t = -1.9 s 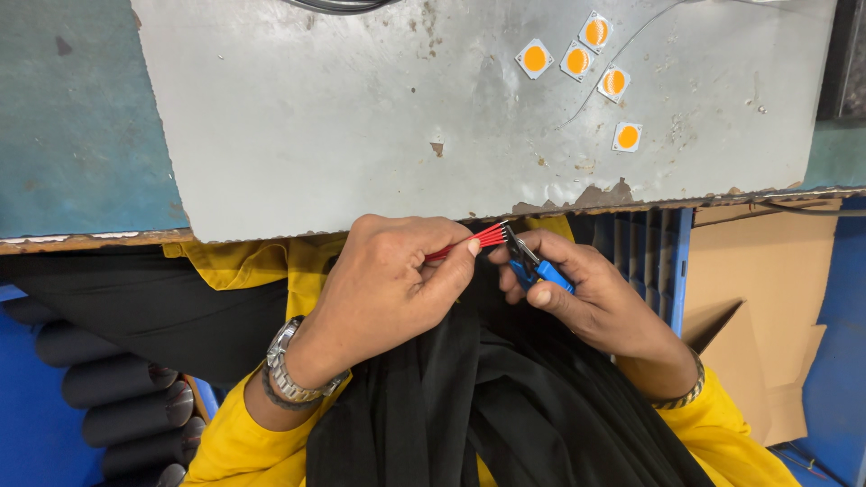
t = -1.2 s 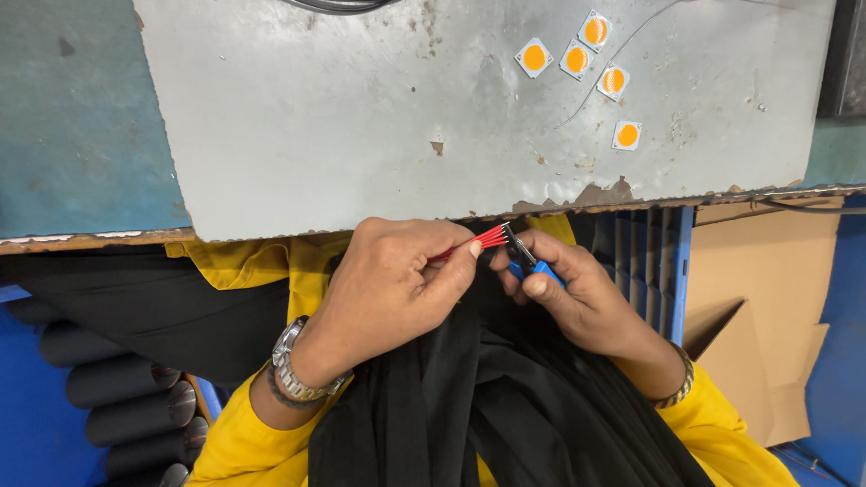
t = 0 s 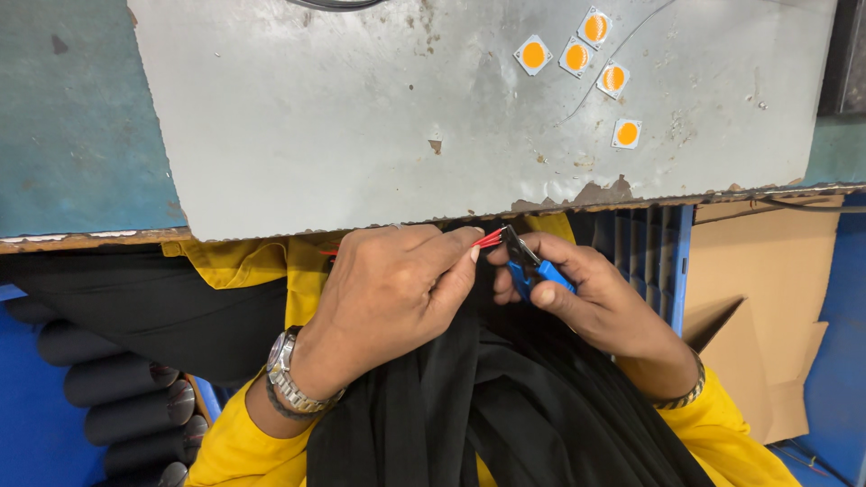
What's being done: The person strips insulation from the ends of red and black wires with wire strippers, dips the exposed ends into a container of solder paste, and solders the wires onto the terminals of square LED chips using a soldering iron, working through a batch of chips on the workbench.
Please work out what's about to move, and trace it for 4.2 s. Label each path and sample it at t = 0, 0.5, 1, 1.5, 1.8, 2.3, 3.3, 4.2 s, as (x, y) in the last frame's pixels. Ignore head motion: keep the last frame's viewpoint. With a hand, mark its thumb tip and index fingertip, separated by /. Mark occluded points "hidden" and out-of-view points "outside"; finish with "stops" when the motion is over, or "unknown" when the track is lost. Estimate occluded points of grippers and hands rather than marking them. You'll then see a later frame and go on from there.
small bunch of red wires: (486, 241) (486, 238) (486, 240) (476, 244) (505, 245) (476, 230) (510, 232) (506, 231)
blue-handled wire cutters: (525, 265) (526, 262) (528, 263) (842, 135) (835, 104) stops
round blue solder paste container: hidden hidden hidden hidden hidden outside (563, 221) (570, 213)
left hand: (468, 254)/(475, 233) (468, 251)/(475, 232) (469, 252)/(475, 238) (466, 256)/(465, 247) (491, 257)/(486, 255) (475, 234)/(460, 240) (520, 236)/(496, 242) (519, 232)/(490, 245)
right hand: (529, 292)/(498, 258) (528, 291)/(500, 257) (528, 286)/(504, 275) (764, 159)/(802, 109) (751, 120)/(824, 68) (663, 18)/outside (545, 260)/(710, 140) (556, 254)/(717, 126)

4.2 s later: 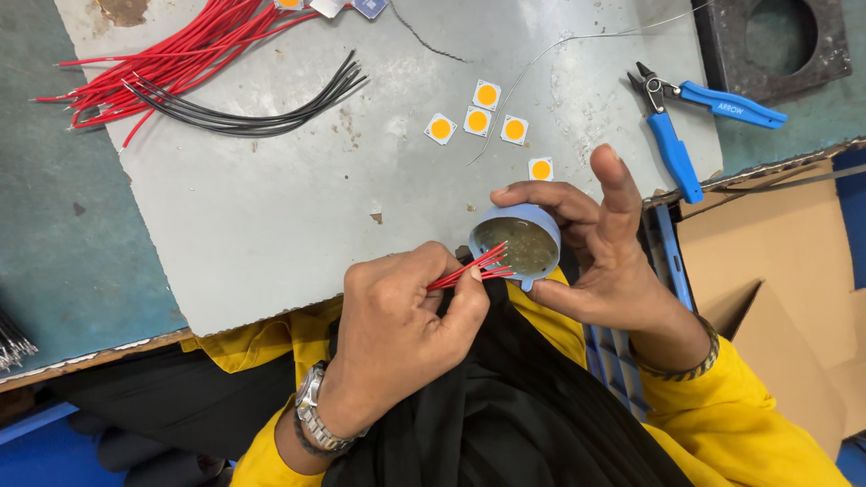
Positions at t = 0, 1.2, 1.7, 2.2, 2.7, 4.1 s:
small bunch of red wires: (460, 273) (461, 273) (460, 263) (466, 257) (470, 256) (302, 206)
round blue solder paste container: (516, 245) (510, 248) (513, 240) (518, 241) (513, 249) outside
left hand: (471, 272)/(449, 289) (475, 272)/(449, 285) (474, 263)/(460, 268) (482, 258)/(468, 259) (487, 259)/(465, 265) (364, 204)/(362, 188)

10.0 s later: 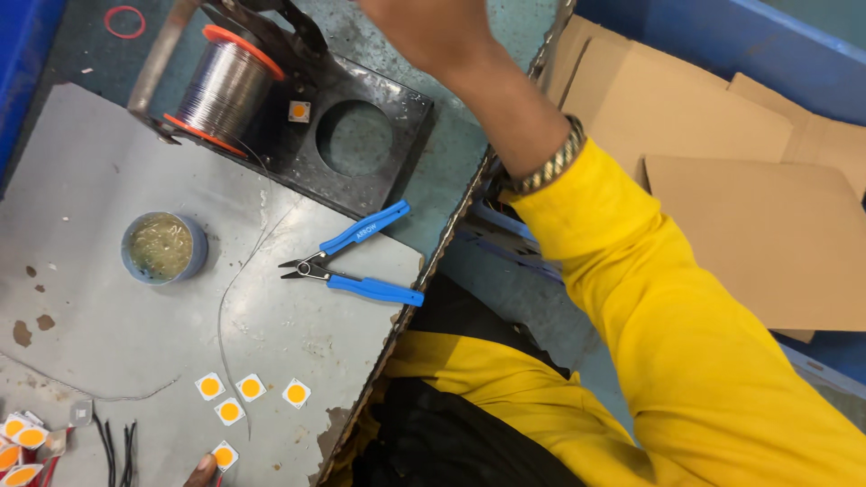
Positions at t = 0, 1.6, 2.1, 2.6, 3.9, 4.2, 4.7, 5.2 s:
square LED chip with yellow center: hidden hidden (237, 457) (198, 444) stops
blue-handled soldering iron: hidden outside hidden hidden (596, 118) (520, 186) (517, 205) (531, 238)

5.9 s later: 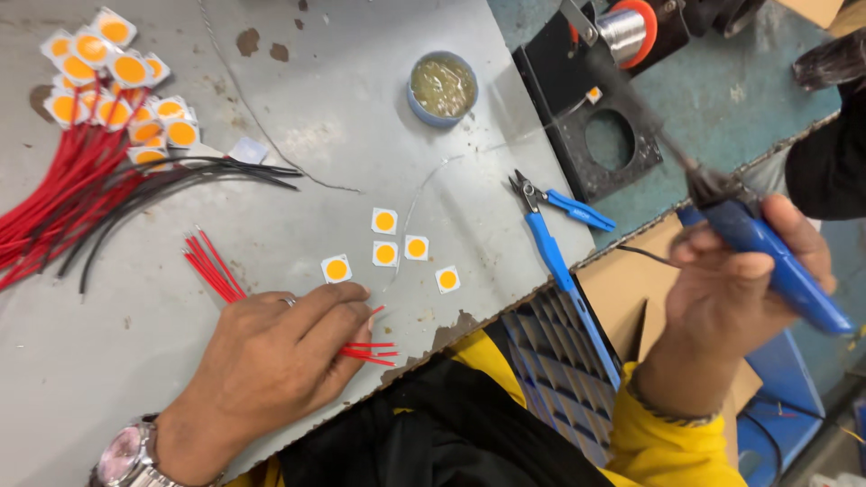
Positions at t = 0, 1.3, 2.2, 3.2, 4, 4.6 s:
small bunch of red wires: (284, 327) (268, 321) (264, 322) (263, 325) (268, 323) (281, 313)
blue-handled wire cutters: (551, 216) (492, 189) (487, 154) stops
blue-handled soldering iron: (724, 210) (660, 173) (745, 279) (731, 250) (755, 231) (673, 224)
right hand: (762, 261)/(768, 222) (551, 213)/(650, 194) (818, 299)/(790, 274) (790, 236)/(792, 248) (842, 226)/(791, 236) (707, 204)/(678, 221)

